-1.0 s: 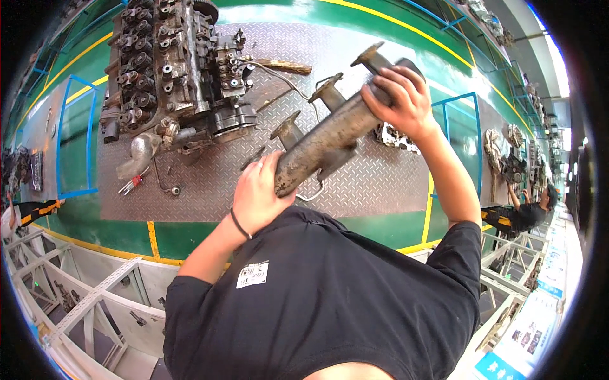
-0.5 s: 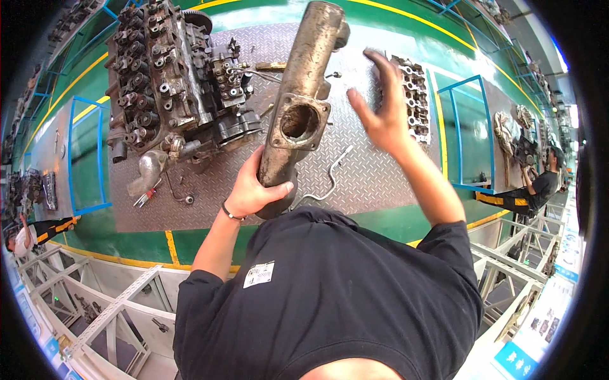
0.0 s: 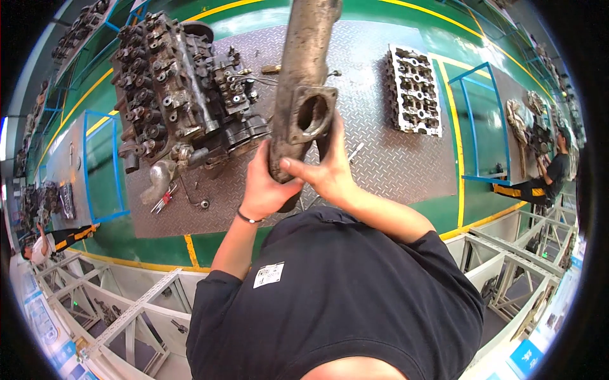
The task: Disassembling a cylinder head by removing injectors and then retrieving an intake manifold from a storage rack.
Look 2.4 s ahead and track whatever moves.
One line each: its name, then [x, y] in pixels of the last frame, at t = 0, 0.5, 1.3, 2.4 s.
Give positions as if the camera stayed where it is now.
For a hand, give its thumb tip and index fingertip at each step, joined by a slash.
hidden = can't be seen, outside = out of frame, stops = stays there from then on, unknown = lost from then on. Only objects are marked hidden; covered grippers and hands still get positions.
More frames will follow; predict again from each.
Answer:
metal intake manifold: [303, 84] [303, 71] [223, 64] [202, 64]
left hand: [304, 175]/[286, 143] [319, 149]/[288, 118] [242, 162]/[256, 155] [209, 123]/[239, 115]
right hand: [285, 160]/[327, 104] [311, 92]/[316, 75] [230, 51]/[230, 50] [206, 50]/[207, 47]

